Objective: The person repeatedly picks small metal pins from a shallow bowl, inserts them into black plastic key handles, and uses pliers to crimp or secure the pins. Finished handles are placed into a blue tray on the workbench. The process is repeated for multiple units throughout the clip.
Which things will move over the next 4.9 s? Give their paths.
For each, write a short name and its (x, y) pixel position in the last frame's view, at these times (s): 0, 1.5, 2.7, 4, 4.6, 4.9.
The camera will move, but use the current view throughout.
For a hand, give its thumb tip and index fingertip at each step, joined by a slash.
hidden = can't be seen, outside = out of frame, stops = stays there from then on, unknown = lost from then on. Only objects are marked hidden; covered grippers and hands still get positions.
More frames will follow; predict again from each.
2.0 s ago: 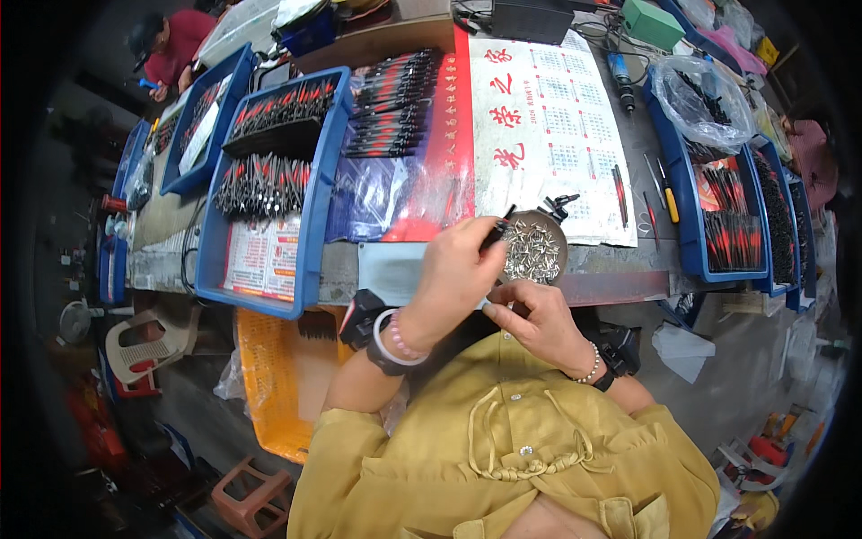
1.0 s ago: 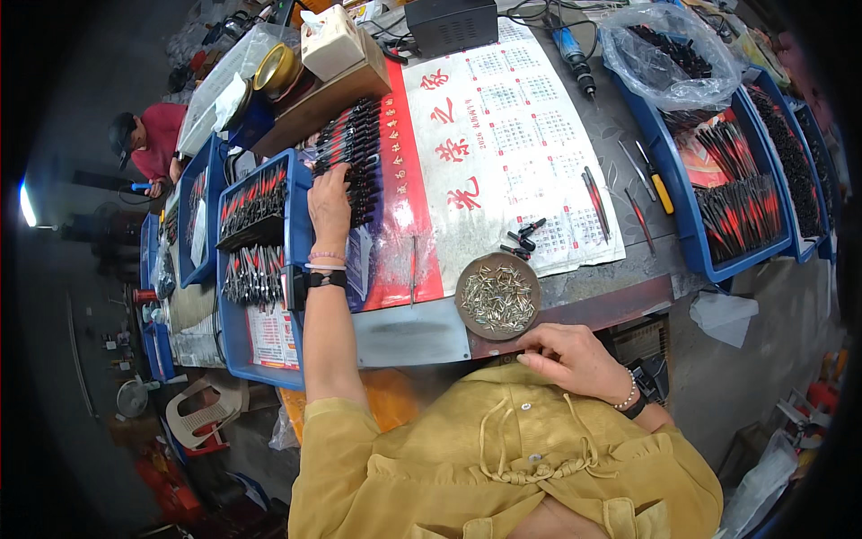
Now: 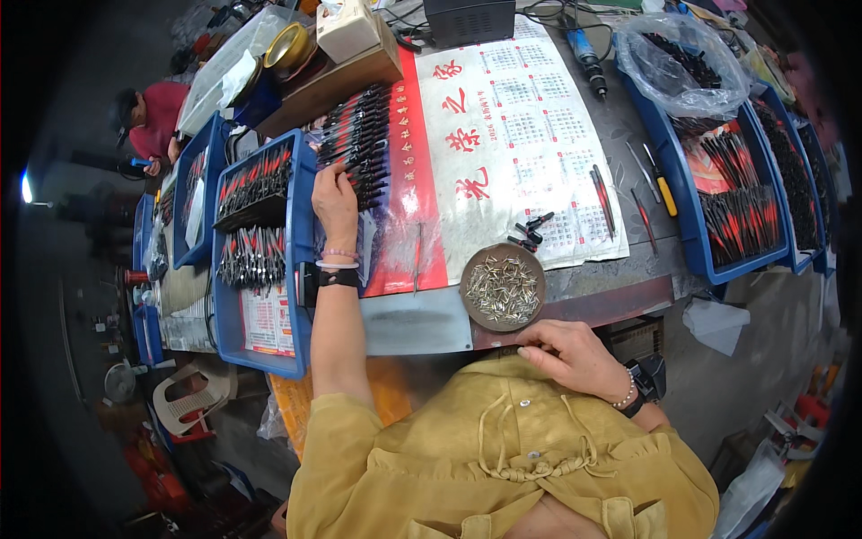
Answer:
grey and red compass leg with thumbscrew: (418, 256) (422, 233) (461, 331) (458, 355) (485, 366) (487, 372)
grey and red pointed compass leg: (606, 199) (606, 199) (600, 189) (516, 355) (506, 355) (508, 360)
left hand: (342, 174)/(342, 167) (431, 235)/(416, 238) (468, 336)/(466, 326) (466, 341)/(480, 325) (489, 370)/(498, 356) (495, 376)/(500, 369)
right hand: (527, 353)/(526, 342) (518, 380)/(515, 366) (588, 212)/(588, 206) (524, 327)/(507, 328) (499, 361)/(499, 355) (500, 366)/(505, 363)

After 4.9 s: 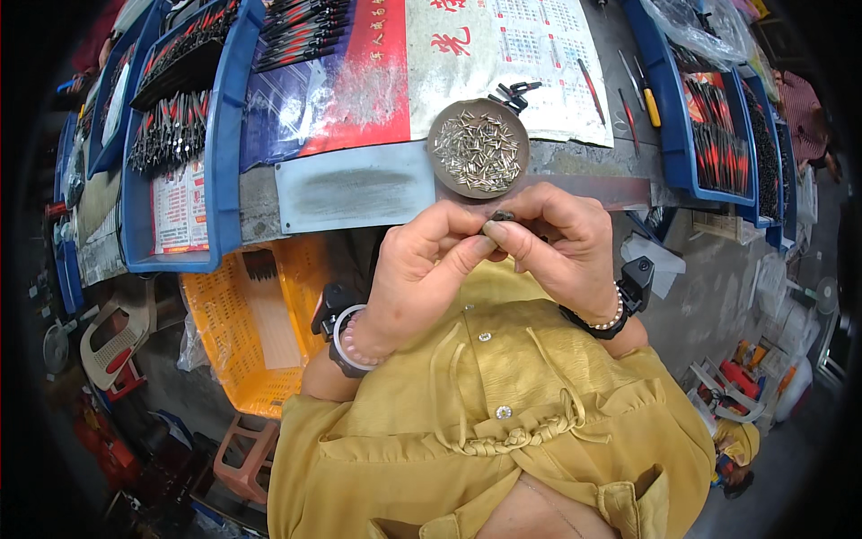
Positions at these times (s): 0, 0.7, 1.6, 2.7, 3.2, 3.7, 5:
grey and red compass leg with thumbscrew: (488, 229) (479, 264) (485, 248) (480, 224) (482, 236) (488, 263) (481, 268)
grey and red pointed compass leg: (504, 221) (479, 272) (490, 256) (501, 221) (501, 232) (507, 261) (498, 274)
black plastic compass handle cap: (524, 88) (524, 88) (524, 88) (532, 118) (526, 150) (523, 210) (494, 230)
left hand: (488, 241)/(491, 234) (489, 213)/(493, 225) (466, 184)/(506, 210) (468, 199)/(499, 224) (473, 201)/(505, 233) (495, 216)/(520, 243) (477, 222)/(501, 241)
right hand: (498, 225)/(502, 224) (486, 190)/(498, 205) (496, 188)/(509, 203) (547, 122)/(544, 107) (533, 162)/(526, 145) (534, 180)/(521, 188) (489, 197)/(504, 214)

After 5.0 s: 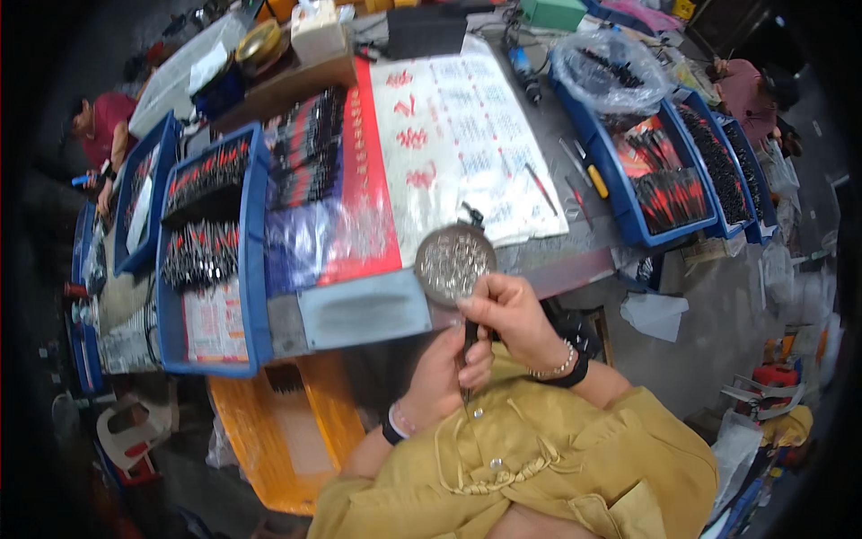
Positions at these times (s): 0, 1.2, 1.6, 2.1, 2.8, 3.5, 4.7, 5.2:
grey and red compass leg with thumbscrew: (467, 357) (438, 356) (437, 346) (440, 345) (447, 356) (454, 370) (432, 359) (434, 353)
grey and red pointed compass leg: (471, 357) (441, 356) (440, 346) (444, 345) (451, 355) (457, 370) (436, 358) (438, 353)
black plastic compass handle cap: (471, 327) (422, 320) (423, 309) (431, 307) (437, 319) (445, 319) (427, 322) (429, 315)
small metal pin: hidden hidden (462, 261) (446, 316) (450, 324) hidden hidden hidden
left hand: (458, 324)/(479, 334) (418, 311)/(442, 322) (419, 308)/(445, 313) (421, 308)/(449, 317) (439, 322)/(456, 303) (446, 325)/(468, 314) (416, 322)/(443, 323) (417, 317)/(447, 318)
right hand: (463, 303)/(477, 314) (460, 267)/(460, 259) (462, 263)/(466, 260) (457, 316)/(458, 310) (458, 321)/(455, 306) (456, 316)/(453, 313) (459, 257)/(463, 255) (464, 255)/(465, 251)

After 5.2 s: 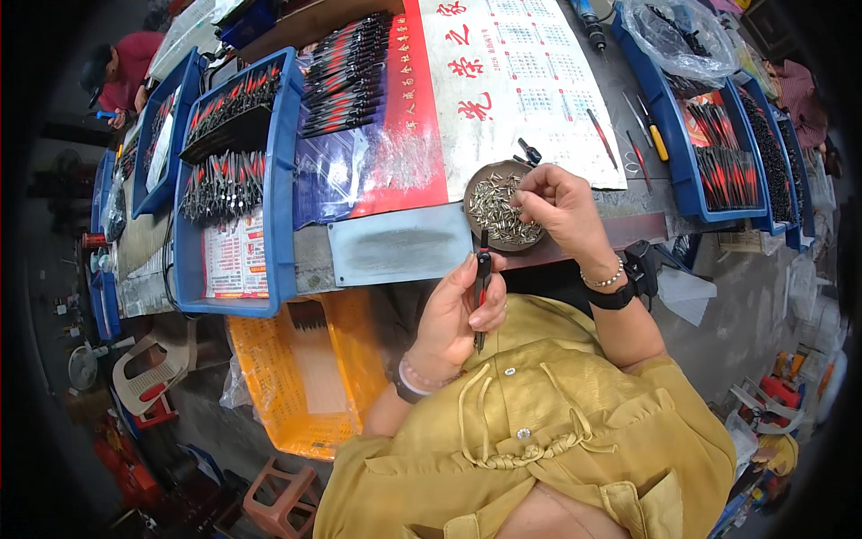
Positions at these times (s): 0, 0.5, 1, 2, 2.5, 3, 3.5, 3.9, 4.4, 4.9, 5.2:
grey and red compass leg with thumbscrew: (478, 302) (482, 304) (489, 308) (507, 323) (512, 327) (513, 324) (511, 319) (513, 322) (513, 309) (514, 301) (513, 301)
grey and red pointed compass leg: (482, 302) (486, 304) (493, 308) (512, 324) (516, 329) (517, 324) (518, 320) (520, 323) (520, 309) (521, 301) (521, 301)
black plastic compass handle cap: (483, 259) (485, 259) (496, 266) (527, 278) (532, 282) (527, 275) (528, 274) (532, 274) (523, 256) stops
small metal pin: (515, 197) (496, 271) (497, 275) hidden hidden hidden hidden hidden hidden hidden hidden
left hand: (463, 259)/(497, 263) (462, 257)/(492, 261) (476, 271)/(496, 269) (511, 281)/(531, 288) (522, 279)/(543, 293) (524, 277)/(537, 291) (506, 270)/(537, 281) (506, 268)/(537, 272) (502, 253)/(535, 255) stops
right hand: (520, 196)/(521, 192) (509, 276)/(513, 266) (512, 280)/(517, 269) (527, 288)/(512, 279) (539, 262)/(530, 273) (535, 261)/(525, 267) (533, 251)/(522, 261) (531, 257)/(523, 260) (521, 240)/(513, 246) (517, 235)/(508, 241) (516, 234)/(507, 241)

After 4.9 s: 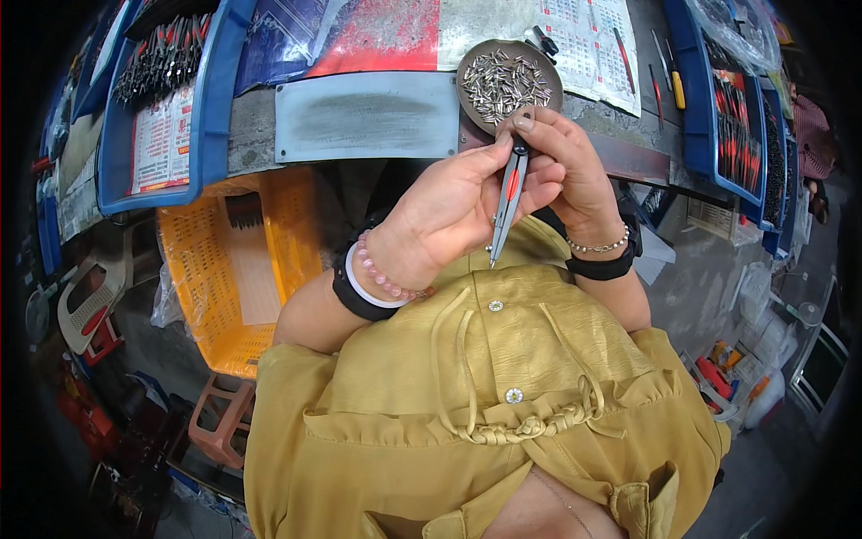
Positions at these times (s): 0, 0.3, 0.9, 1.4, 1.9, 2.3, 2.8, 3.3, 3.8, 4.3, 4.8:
grey and red compass leg with thumbscrew: (504, 202) (504, 202) (500, 207) (499, 167) (415, 19) outside outside outside outside hidden hidden
grey and red pointed compass leg: (513, 203) (513, 203) (508, 208) (507, 170) (419, 23) outside outside outside outside hidden hidden
black plastic compass handle cap: (520, 141) (520, 141) (525, 143) (515, 156) (454, 16) outside outside outside outside hidden hidden
left hand: (496, 132)/(535, 143) (496, 132)/(535, 143) (505, 143)/(540, 156) (506, 175)/(519, 147) (445, 27)/(457, 7) outside outside outside outside outside unknown
right hand: (521, 122)/(507, 129) (521, 121)/(506, 128) (524, 125)/(514, 118) (539, 155)/(536, 138) (580, 118)/(575, 106) (588, 145)/(585, 145) (579, 151)/(579, 153) (575, 151)/(577, 153) (574, 149)/(575, 152) (574, 146)/(576, 148) (578, 141)/(578, 145)

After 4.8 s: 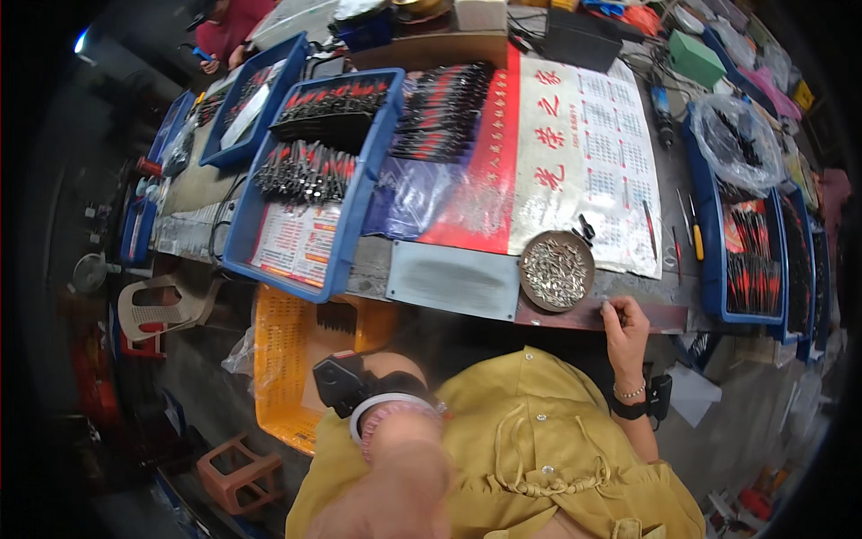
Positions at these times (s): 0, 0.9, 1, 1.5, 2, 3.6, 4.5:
grey and red compass leg with thumbscrew: hidden hidden hidden hidden hidden (537, 300) (563, 319)
grey and red pointed compass leg: (651, 229) (651, 229) (651, 229) (651, 229) (651, 229) (636, 277) (569, 344)
right hand: (607, 305)/(607, 308) (615, 300)/(615, 310) (615, 299)/(616, 310) (614, 303)/(614, 311) (606, 301)/(609, 306) (636, 270)/(639, 266) (578, 323)/(578, 322)

